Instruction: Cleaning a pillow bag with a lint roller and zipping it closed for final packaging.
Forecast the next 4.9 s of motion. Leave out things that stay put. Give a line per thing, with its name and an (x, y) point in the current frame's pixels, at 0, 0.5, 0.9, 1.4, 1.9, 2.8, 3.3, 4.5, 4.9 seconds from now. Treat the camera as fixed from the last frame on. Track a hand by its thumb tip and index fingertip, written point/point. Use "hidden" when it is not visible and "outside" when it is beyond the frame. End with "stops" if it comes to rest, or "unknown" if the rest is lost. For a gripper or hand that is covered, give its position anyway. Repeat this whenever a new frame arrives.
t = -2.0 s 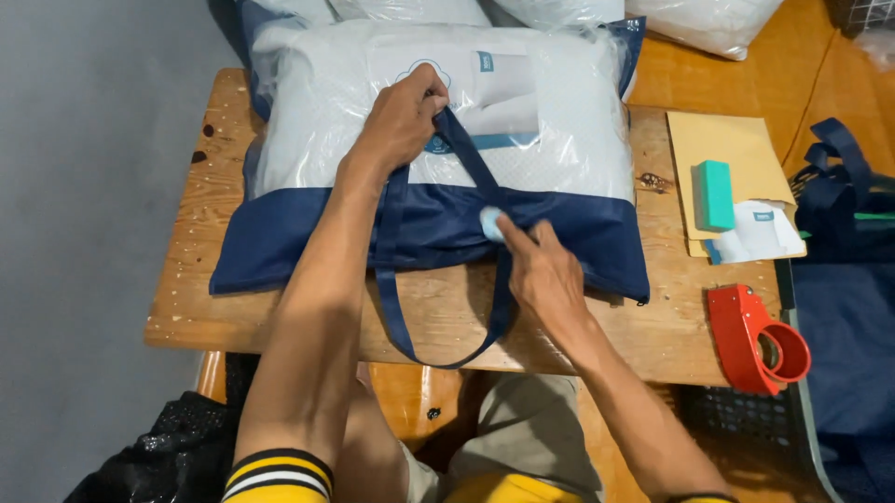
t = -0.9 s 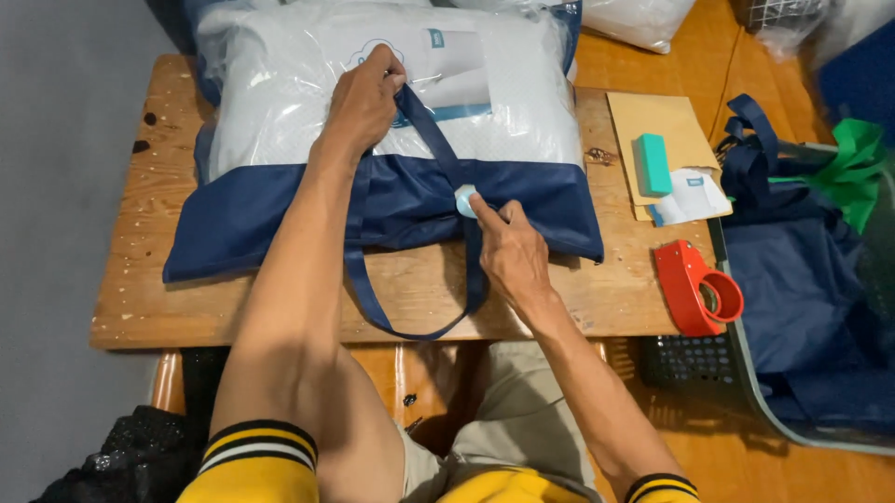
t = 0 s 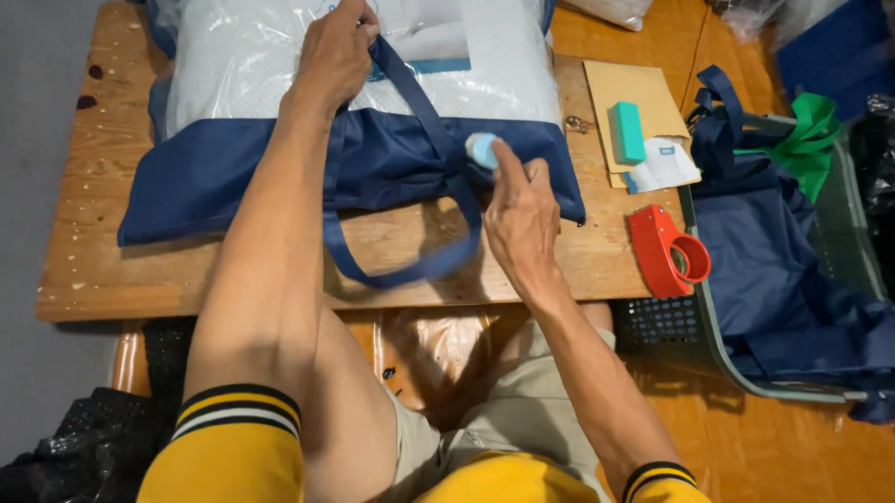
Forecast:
pillow in navy and clear carry bag: (358, 92) (359, 90) (360, 92) (355, 73) (362, 69) (365, 59) (360, 57) (368, 69) (365, 71)
small light blue cleaning brush: (485, 152) (468, 168) (444, 139) (366, 13) (411, 15) (394, 3) (373, 26) (329, 145) (358, 189)
left hand: (368, 25)/(373, 30) (366, 25)/(375, 32) (369, 24)/(370, 28) (350, 11)/(354, 14) (361, 19)/outside outside outside outside (392, 2)/outside
right hand: (499, 174)/(491, 144) (488, 176)/(471, 161) (462, 153)/(449, 130) (394, 31)/outside (432, 42)/outside (416, 33)/outside (397, 57)/(382, 13) (363, 163)/(329, 136) (391, 194)/(356, 188)

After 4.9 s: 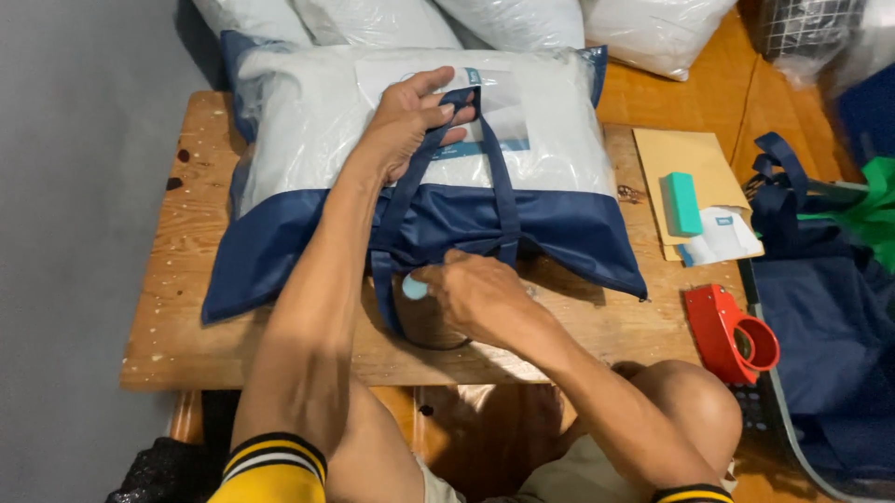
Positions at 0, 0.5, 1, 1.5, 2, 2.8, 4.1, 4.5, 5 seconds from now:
pillow in navy and clear carry bag: (424, 165) (432, 174) (443, 173) (446, 172) (440, 178) (492, 141) (504, 160) (508, 160) (502, 164)
small light blue cleaning brush: (417, 286) (605, 213) (553, 251) (692, 252) (618, 249) (516, 292) (517, 299) (517, 293) (530, 287)
left hand: (455, 114)/(453, 74) (468, 231)/(448, 228) (514, 274)/(495, 281) (499, 286)/(491, 285) (430, 247)/(415, 258) (411, 212)/(363, 208) (423, 332)/(439, 341) (443, 319)/(460, 324) (451, 309)/(461, 314)
right hand: (449, 294)/(414, 282) (617, 231)/(611, 213) (567, 269)/(565, 264) (685, 272)/(686, 274) (591, 259)/(611, 255) (495, 306)/(514, 287) (518, 312)/(519, 296) (519, 308)/(519, 294) (533, 303)/(533, 288)

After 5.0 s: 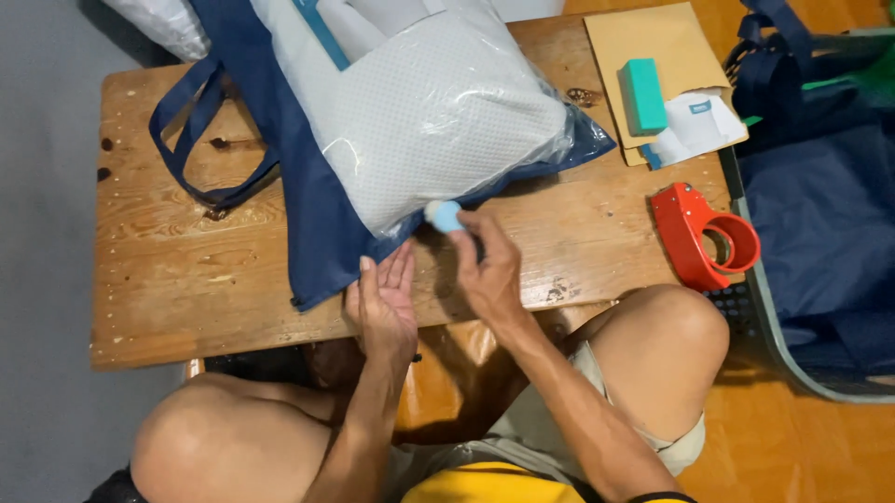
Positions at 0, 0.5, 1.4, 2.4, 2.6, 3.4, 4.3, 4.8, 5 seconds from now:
pillow in navy and clear carry bag: (392, 84) (390, 84) (381, 70) (367, 71) (372, 76) (376, 81) (348, 108) (394, 77) (397, 85)
small light blue cleaning brush: (446, 218) (425, 231) (455, 223) (547, 195) (508, 218) (570, 209) (625, 132) (433, 264) (385, 289)
left hand: (370, 253)/(386, 257) (390, 240)/(402, 249) (431, 221)/(436, 231) (445, 203)/(458, 222) (477, 197)/(490, 207) (517, 201)/(519, 199) (181, 261)/(178, 276) (299, 129)/(244, 102) (318, 197)/(293, 192)
right hand: (451, 234)/(451, 218) (439, 242)/(439, 226) (465, 233)/(468, 216) (546, 212)/(555, 198) (524, 228)/(529, 217) (575, 218)/(584, 208) (592, 131)/(610, 134) (415, 273)/(429, 259) (371, 308)/(387, 283)

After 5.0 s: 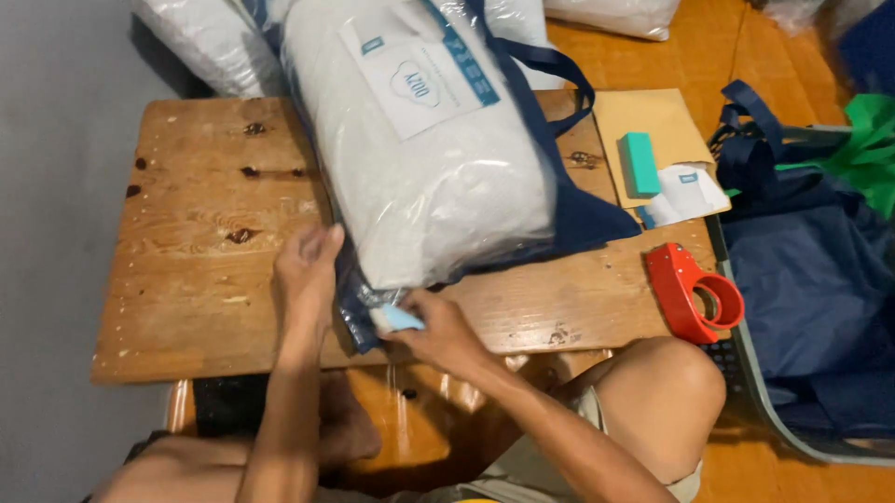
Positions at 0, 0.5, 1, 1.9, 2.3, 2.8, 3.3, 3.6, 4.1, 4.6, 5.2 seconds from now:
pillow in navy and clear carry bag: (427, 137) (432, 143) (428, 136) (424, 139) (422, 142) (423, 140) (421, 143) (421, 147) (418, 144) stops
small light blue cleaning brush: (399, 320) (409, 324) (372, 345) (409, 328) (411, 323) (481, 289) (426, 323) (434, 320) (489, 292) (461, 308) (471, 306)
left hand: (343, 229)/(317, 223) (346, 324)/(355, 331) (344, 324)/(353, 329) (375, 322)/(386, 322) (369, 330)/(384, 324) (406, 312)/(406, 324) (408, 318)/(411, 325) (401, 313)/(414, 323) (428, 300)/(426, 307) (417, 309)/(434, 305) (444, 301)/(451, 307)
right hand: (384, 337)/(400, 315) (420, 342)/(416, 315) (399, 355)/(387, 335) (425, 342)/(420, 319) (431, 333)/(427, 313) (491, 304)/(494, 281) (442, 334)/(437, 314) (453, 329)/(448, 310) (498, 311)/(499, 288) (474, 322)/(472, 300) (484, 321)/(482, 299)

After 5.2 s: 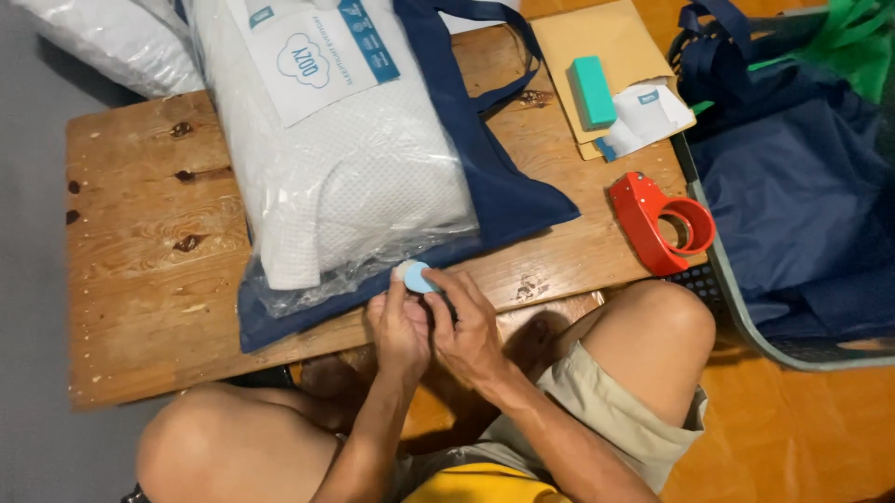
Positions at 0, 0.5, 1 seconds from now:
small light blue cleaning brush: (418, 278) (460, 258) (496, 247)
left hand: (400, 276)/(411, 281) (391, 279)/(409, 278) (422, 263)/(450, 260)
right hand: (435, 291)/(429, 269) (470, 277)/(466, 257) (504, 265)/(499, 244)

